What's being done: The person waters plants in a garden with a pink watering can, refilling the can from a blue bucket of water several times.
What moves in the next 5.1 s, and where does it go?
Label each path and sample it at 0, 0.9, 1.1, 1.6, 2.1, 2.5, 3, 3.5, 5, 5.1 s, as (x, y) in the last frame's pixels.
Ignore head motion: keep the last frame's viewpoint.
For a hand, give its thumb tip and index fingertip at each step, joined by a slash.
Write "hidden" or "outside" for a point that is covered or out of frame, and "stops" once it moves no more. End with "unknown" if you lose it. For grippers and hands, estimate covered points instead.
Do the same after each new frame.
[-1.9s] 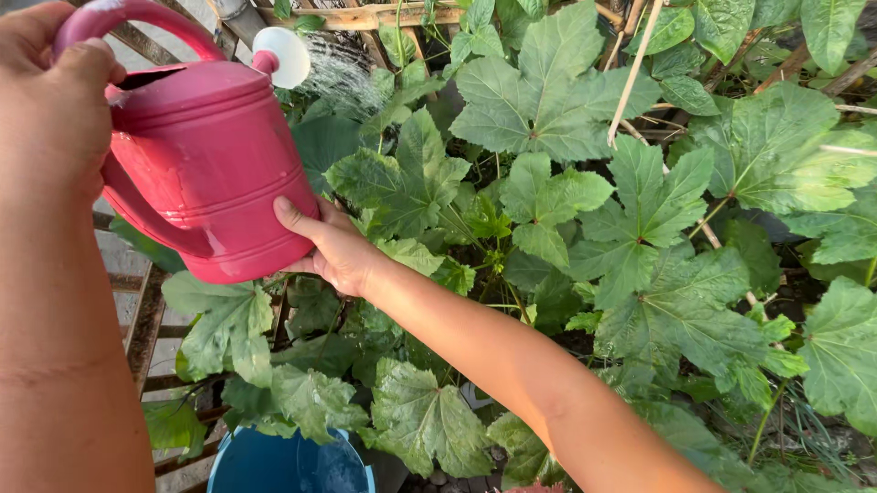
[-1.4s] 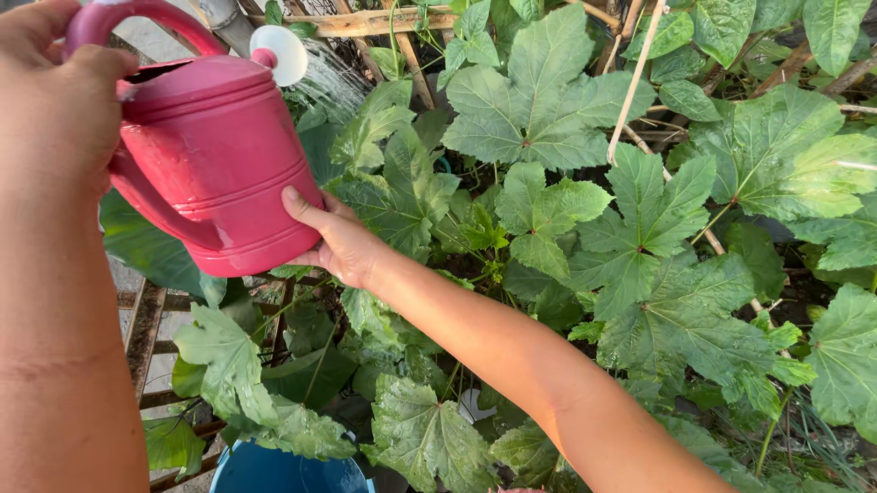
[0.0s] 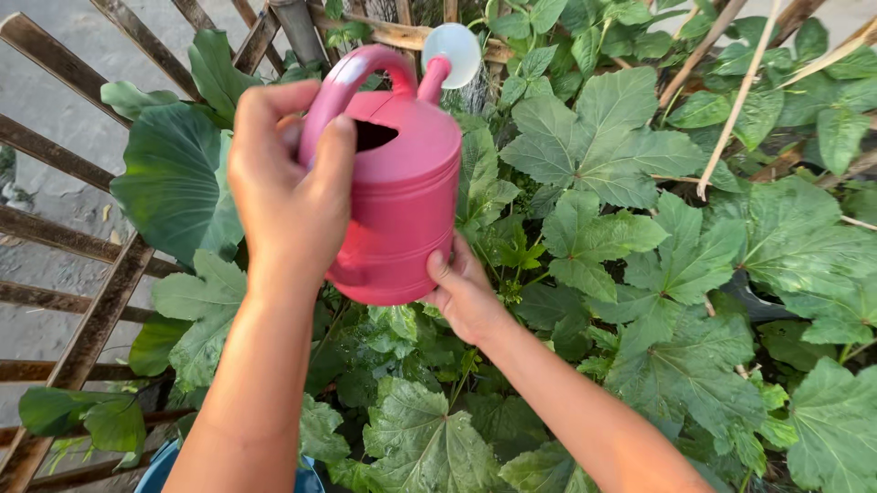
pink watering can: (388, 194) (316, 455) (360, 492) outside (405, 347) (328, 153) (298, 120) (438, 117) outside outside
left hand: (341, 120)/(315, 99) (231, 457)/(210, 429) outside/(288, 487) outside (363, 335)/(359, 267) (275, 39)/outside outside (428, 0)/outside outside outside
right hand: (437, 247)/(429, 219) outside/(398, 419) outside/(421, 449) outside/(464, 470) (424, 405)/(439, 334) (364, 198)/(355, 188) (340, 154)/(329, 165) (470, 165)/(451, 167) outside outside

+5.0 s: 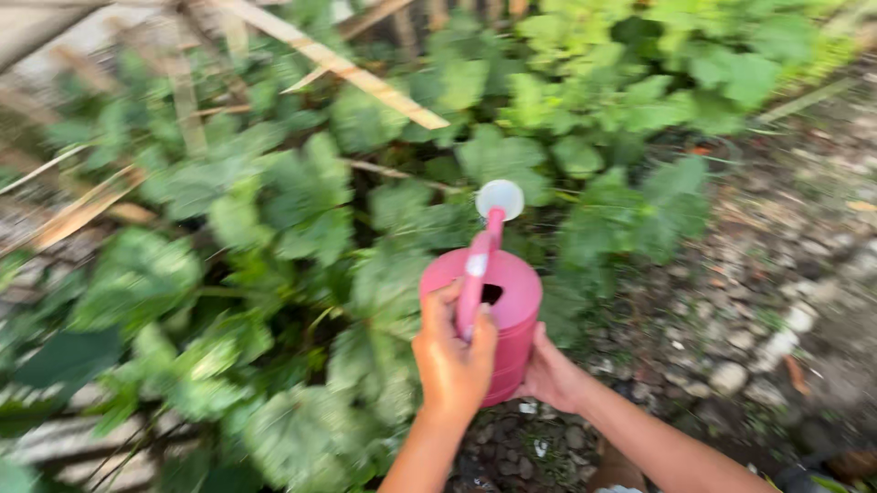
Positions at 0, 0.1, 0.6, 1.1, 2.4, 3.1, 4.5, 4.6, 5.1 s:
pink watering can: (491, 318) (526, 301) (727, 147) (747, 68) outside outside outside outside outside
left hand: (486, 307)/(463, 287) (524, 285)/(502, 266) (699, 120)/(674, 113) (735, 45)/(716, 44) outside outside outside outside outside
right hand: (543, 322)/(494, 326) (576, 311)/(523, 315) (780, 276)/(765, 262) (806, 157)/(786, 154) outside outside outside outside outside

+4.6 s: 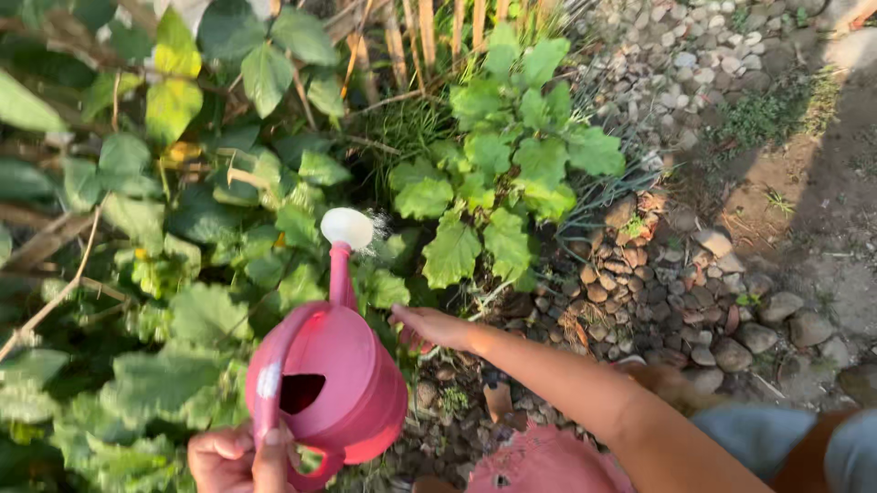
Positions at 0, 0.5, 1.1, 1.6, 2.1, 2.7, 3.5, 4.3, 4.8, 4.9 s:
pink watering can: (332, 383) (418, 302) (519, 248) (683, 240) (723, 174) (678, 33) (796, 46) outside outside outside
left hand: (274, 430)/(239, 441) (390, 284)/(363, 287) (515, 206)/(493, 201) (656, 217)/(641, 221) (693, 145)/(681, 152) outside (758, 1)/(750, 14) outside outside outside
right hand: (399, 306)/(394, 327) (464, 279)/(423, 290) (552, 236)/(511, 241) (676, 272)/(651, 255) (718, 214)/(695, 201) (762, 143)/(740, 141) outside outside outside outside

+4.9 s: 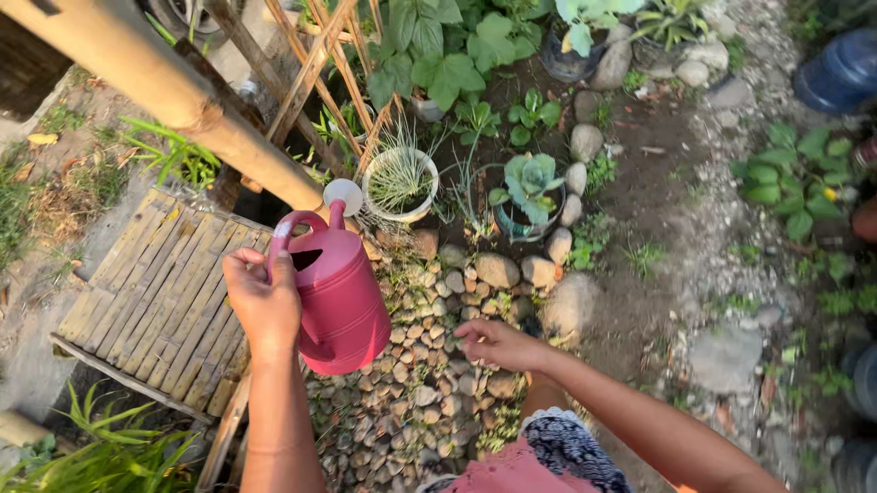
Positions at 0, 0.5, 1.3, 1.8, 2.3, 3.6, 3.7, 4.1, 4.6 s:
pink watering can: (333, 297) (386, 189) (386, 177) (496, 202) (606, 213) (670, 145) (682, 134) (725, 108) (717, 104)
left hand: (285, 259)/(261, 262) (330, 149)/(313, 153) (332, 122)/(312, 118) (445, 166)/(429, 164) (560, 196)/(544, 196) (619, 123)/(607, 128) (641, 124)/(627, 130) (701, 95)/(684, 98) (697, 80)/(676, 80)
right hand: (463, 349)/(455, 337) (450, 226)/(455, 232) (447, 178)/(424, 209) (540, 181)/(518, 224) (635, 185)/(620, 226) (683, 105)/(672, 159) (694, 96)/(681, 145) (735, 97)/(715, 132) (726, 101)/(708, 133)

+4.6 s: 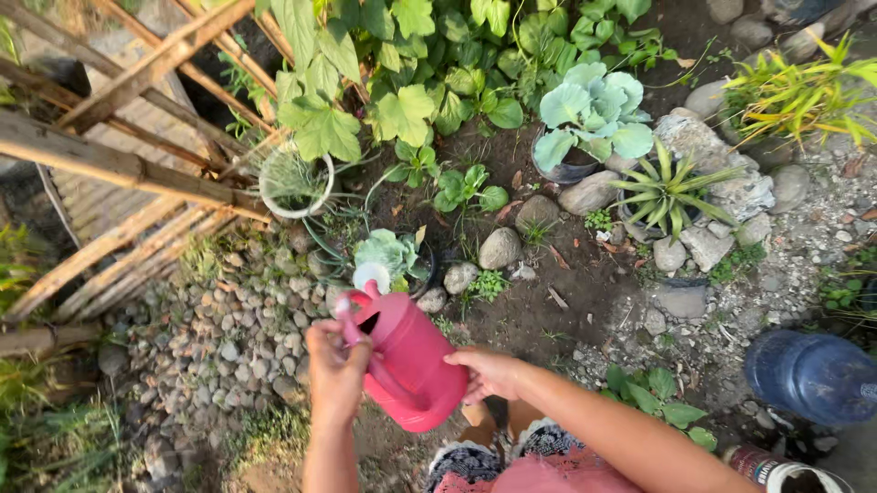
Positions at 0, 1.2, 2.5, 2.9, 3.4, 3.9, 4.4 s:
pink watering can: (408, 360) (449, 160) (650, 28) (725, 46) outside outside outside
left hand: (360, 340)/(337, 326) (393, 101)/(376, 112) (689, 24)/(666, 21) (620, 81)/(600, 74) (536, 94)/(511, 96) (512, 117)/(482, 128) (506, 160)/(471, 178)
right hand: (447, 356)/(443, 362) (490, 181)/(476, 194) (684, 63)/(676, 26) (728, 30)/(724, 30) outside outside outside

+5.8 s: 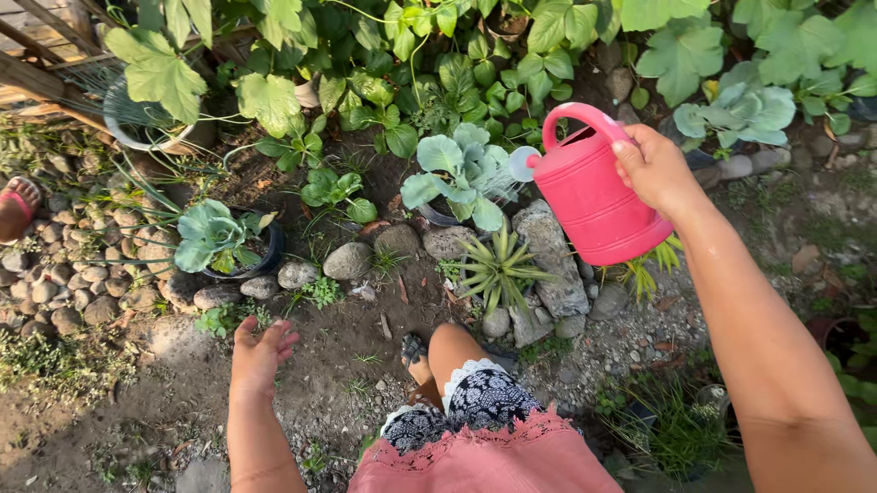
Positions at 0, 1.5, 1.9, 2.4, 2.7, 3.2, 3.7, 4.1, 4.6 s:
pink watering can: (600, 194) (684, 272) (719, 181) (754, 27) outside outside outside outside outside
left hand: (276, 323)/(255, 318) (540, 364)/(518, 354) (554, 341)/(534, 333) (592, 320)/(571, 316) (676, 327)/(649, 329) (703, 330)/(676, 336) (723, 322)/(697, 331) (721, 306)/(694, 314) (726, 302)/(698, 308)
right hand: (615, 147)/(608, 143) (686, 242)/(666, 240) (728, 131)/(714, 135) outside outside outside outside outside outside

